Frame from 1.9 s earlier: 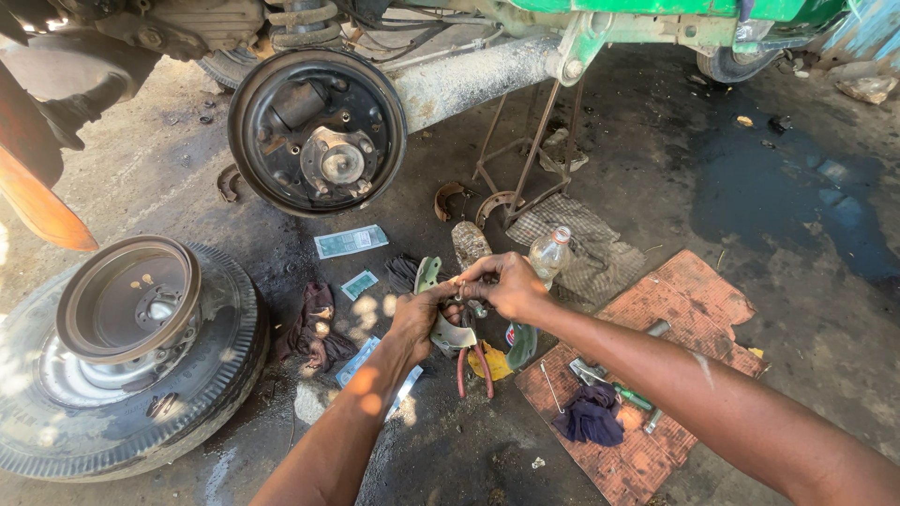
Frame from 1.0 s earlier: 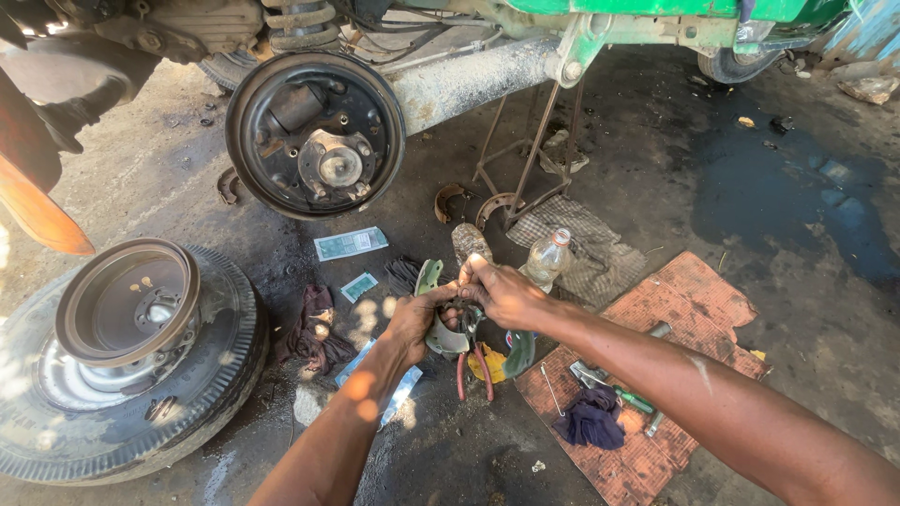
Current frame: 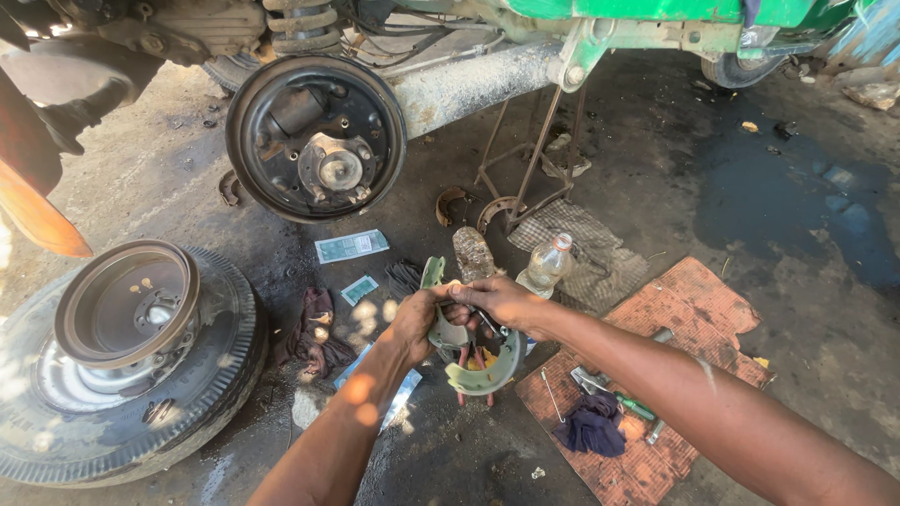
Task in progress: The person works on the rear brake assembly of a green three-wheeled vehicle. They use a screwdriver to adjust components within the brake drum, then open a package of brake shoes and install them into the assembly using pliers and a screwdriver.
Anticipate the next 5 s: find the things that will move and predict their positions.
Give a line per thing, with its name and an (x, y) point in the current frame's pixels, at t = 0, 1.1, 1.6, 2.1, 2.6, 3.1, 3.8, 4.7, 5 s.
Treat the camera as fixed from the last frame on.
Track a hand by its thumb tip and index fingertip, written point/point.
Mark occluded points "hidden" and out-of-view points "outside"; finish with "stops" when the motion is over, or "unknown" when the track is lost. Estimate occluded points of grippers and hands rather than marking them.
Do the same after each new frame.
green brake shoe with metal lever: (436, 318) (435, 318) (442, 323) (454, 322) (456, 316) (461, 317) (455, 317) (452, 314) (456, 308)
plain green brake shoe: (499, 370) (509, 352) (503, 342) (551, 490) stops
metal brake adjuster strut: (485, 320) (479, 305) (478, 305) (476, 306) (475, 307) (479, 308) (485, 310) (475, 287) (472, 276)
left hand: (452, 287)/(462, 295) (446, 294)/(447, 298) (414, 262)/(460, 290) (441, 290)/(459, 290) (457, 296)/(461, 282) (459, 293)/(465, 278) (455, 295)/(456, 284) (441, 282)/(452, 281) (433, 272)/(449, 269)
right hand: (453, 293)/(456, 308) (469, 307)/(469, 314) (459, 297)/(471, 312) (456, 286)/(469, 300) (452, 275)/(452, 290) (459, 275)/(459, 281) (459, 284)/(460, 293) (461, 292)/(464, 292) (458, 292)/(467, 281)

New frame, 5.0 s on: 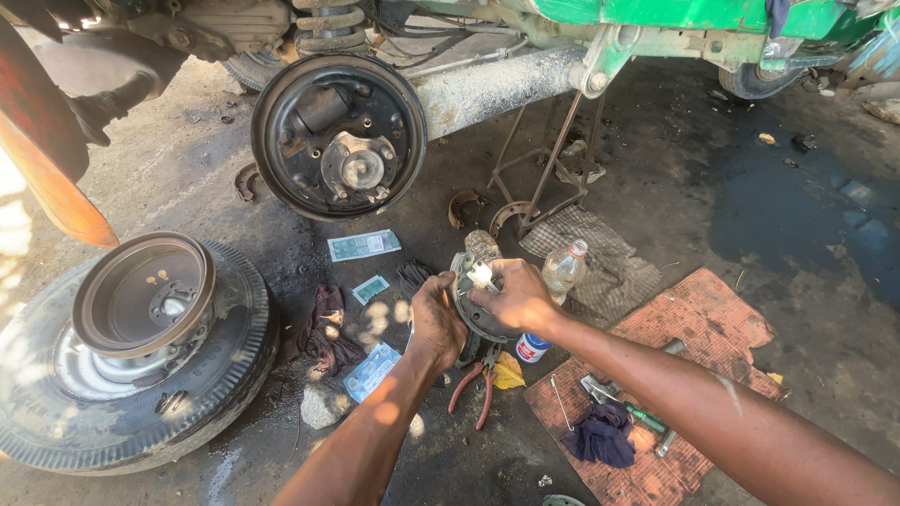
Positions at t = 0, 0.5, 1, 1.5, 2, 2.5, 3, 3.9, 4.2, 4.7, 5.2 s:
green brake shoe with metal lever: (468, 312) (473, 312) (469, 313) (473, 313) (469, 295) (462, 278) (466, 292) (459, 300) (458, 296) stops
metal brake adjuster strut: (485, 281) hidden hidden hidden hidden hidden (490, 280) (507, 281) (512, 283) (475, 271) (472, 272)
left hand: (447, 276)/(463, 273) (454, 285)/(466, 278) (459, 309)/(469, 275) (473, 316)/(480, 272) (481, 304)/(481, 270) (475, 287)/(475, 258) (474, 278)/(470, 262) (459, 268)/(455, 258) (454, 263)/(451, 253) (465, 288)/(461, 253) (464, 297)/(455, 255)
right hand: (471, 296)/(480, 286) (468, 286)/(480, 276) (473, 300)/(474, 282) (476, 292)/(483, 278) (472, 284)/(496, 270) (463, 275)/(490, 270) (473, 271)/(478, 269) (493, 256)/(489, 273) (486, 269)/(491, 279) (464, 274)/(470, 271) (464, 285)/(473, 271)

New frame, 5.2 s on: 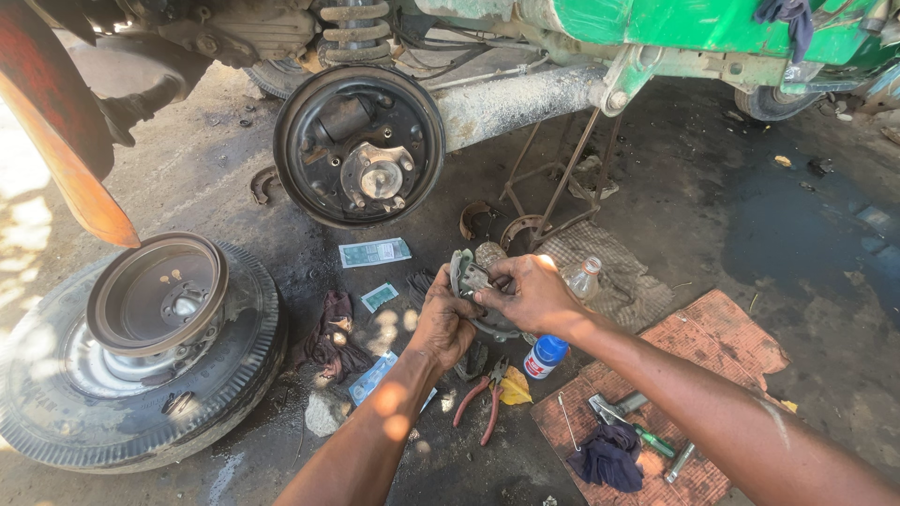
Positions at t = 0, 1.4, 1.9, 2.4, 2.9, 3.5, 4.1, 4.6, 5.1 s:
green brake shoe with metal lever: (472, 302) (474, 296) (471, 300) (481, 345) (517, 352) (516, 360) (511, 356) (514, 363) (518, 366)
metal brake adjuster strut: (485, 284) (490, 274) (504, 290) (530, 306) (580, 321) (566, 332) (561, 323) (569, 338) (568, 336)
brake return spring with green coil: hidden hidden hidden hidden (652, 301) (581, 258) (571, 300) (627, 315) (597, 296)
left hand: (477, 309)/(469, 267) (479, 305)/(476, 261) (474, 302)/(487, 272) (494, 289)/(506, 300) (548, 287)/(555, 306) (551, 266)/(561, 303) (523, 280)/(539, 305) (532, 279)/(535, 304) (535, 282)/(556, 316)
right hand: (478, 297)/(487, 283) (479, 289)/(490, 278) (500, 298)/(498, 287) (534, 265)/(515, 285) (636, 280)/(635, 261) (599, 273)/(595, 225) (614, 277)/(604, 269) (611, 268)/(605, 251) (615, 257)/(608, 252)

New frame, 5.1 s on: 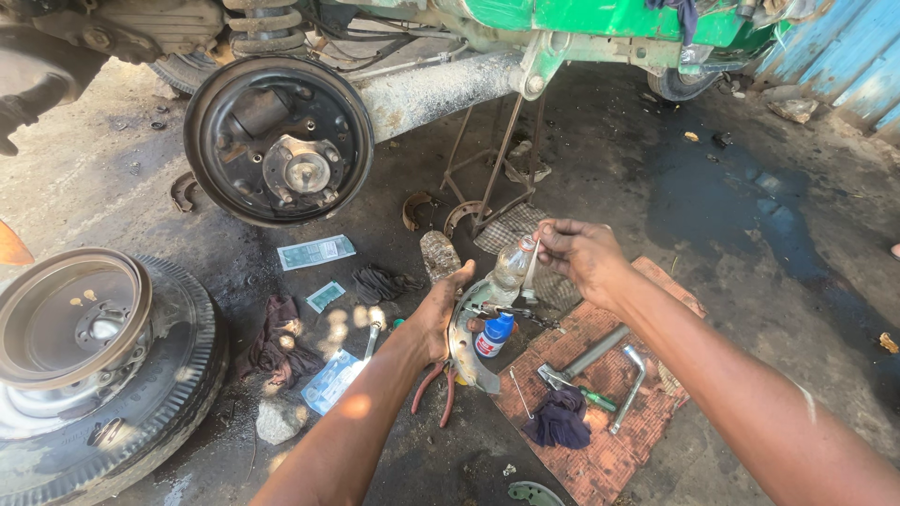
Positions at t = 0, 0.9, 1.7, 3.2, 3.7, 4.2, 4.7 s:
green brake shoe with metal lever: (463, 344) (470, 323) (469, 330) (435, 392) (432, 385) (433, 370) (426, 372)
plain green brake shoe: (537, 493) (537, 493) (537, 493) (537, 493) (549, 452) (519, 358) (532, 341)
metal brake adjuster strut: (506, 311) (503, 285) (504, 283) (464, 346) (463, 339) (468, 327) (464, 334)
brake return spring with green coil: (532, 270) (503, 271) (497, 269) (466, 337) (466, 332) (470, 318) (474, 321)
left hand: (472, 262)/(494, 293) (465, 254)/(492, 282) (477, 268)/(494, 286) (441, 343)/(445, 352) (440, 334)/(447, 342) (445, 312)/(451, 332) (445, 315)/(449, 330)
right hand: (544, 232)/(539, 228) (540, 263)/(537, 247) (523, 266)/(528, 258) (557, 496)/(560, 503) (538, 441)/(542, 439) (512, 338)/(508, 323) (509, 310)/(493, 312)

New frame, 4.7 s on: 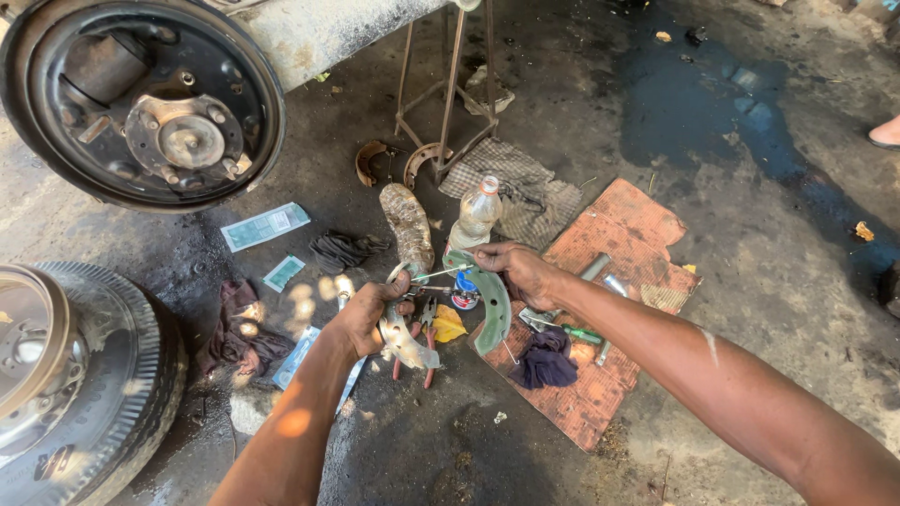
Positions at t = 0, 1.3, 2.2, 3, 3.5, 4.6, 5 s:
green brake shoe with metal lever: (397, 335) (416, 315) (412, 306) (390, 312) (392, 335) (370, 333) (373, 327)
plain green brake shoe: (492, 295) (483, 261) (478, 262) (470, 274) (459, 294) (417, 289) (414, 287)
metal brake adjuster strut: (432, 288) (427, 254) (429, 249) (407, 256) (405, 279) (377, 292) (379, 283)
brake return spring with green coil: (440, 273) (424, 247) (428, 243) (406, 243) (403, 270) (374, 283) (374, 275)
thin silver wire spring: (509, 351) (509, 351) (509, 351) (509, 351) (509, 351) (452, 313) (430, 297)
left hand: (408, 271)/(415, 286) (401, 275)/(406, 277) (401, 264)/(405, 280) (383, 265)/(389, 269) (379, 287)/(387, 290) (352, 283)/(360, 300) (349, 286)/(355, 301)
right hand: (476, 255)/(461, 259) (464, 246)/(460, 225) (469, 246)/(464, 223) (450, 230)/(456, 228) (513, 323)/(517, 311) (485, 343)/(456, 328) (412, 339)/(428, 340)

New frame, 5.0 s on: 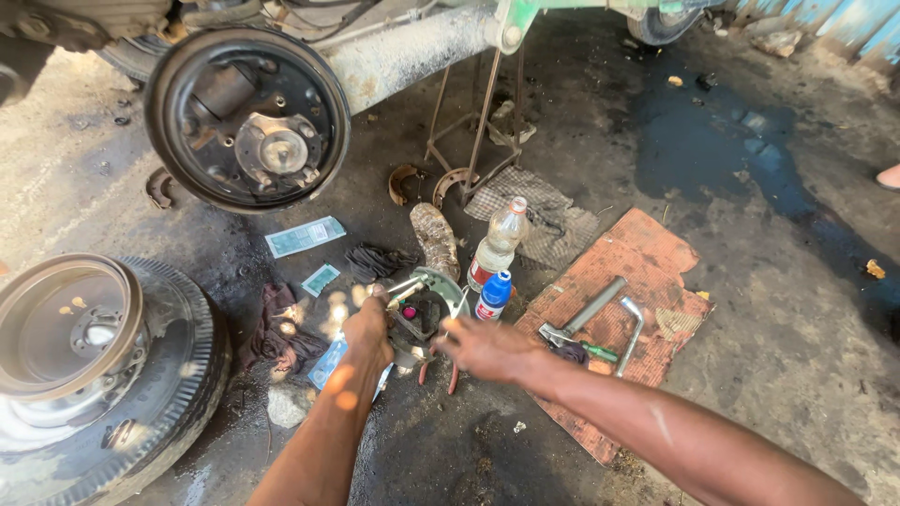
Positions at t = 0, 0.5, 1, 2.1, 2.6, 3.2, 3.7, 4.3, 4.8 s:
green brake shoe with metal lever: (398, 335) (392, 334) (394, 331) (404, 335) (417, 331) (423, 330) (385, 308) (392, 303) (380, 306)
plain green brake shoe: (450, 291) (445, 283) (450, 281) (458, 267) (471, 266) (474, 264) (426, 242) (436, 239) (433, 236)
metal brake adjuster strut: (406, 294) (391, 281) (396, 276) (415, 278) hidden hidden (367, 248) (376, 245) (374, 244)
brake return spring with green coil: (402, 285) (388, 274) (393, 270) (412, 270) hidden hidden (361, 243) (368, 239) (366, 238)
thin silver wire spring: (460, 304) hidden hidden hidden hidden hidden hidden (436, 286) (400, 295)
left hand: (379, 294)/(383, 309) (364, 280)/(351, 288) (368, 279)/(342, 294) (389, 278)/(390, 294) (407, 275)/(412, 288) (408, 270)/(416, 288) (333, 253)/(349, 270) (341, 253)/(358, 268) (340, 245)/(351, 256)
right hand: (442, 341)/(453, 345) (442, 366)/(429, 355) (453, 372)/(429, 370) (455, 327)/(415, 304) (440, 305)/(451, 308) (458, 318)/(444, 318) (452, 326)/(425, 305) (431, 315)/(432, 307) (445, 299)/(436, 290)

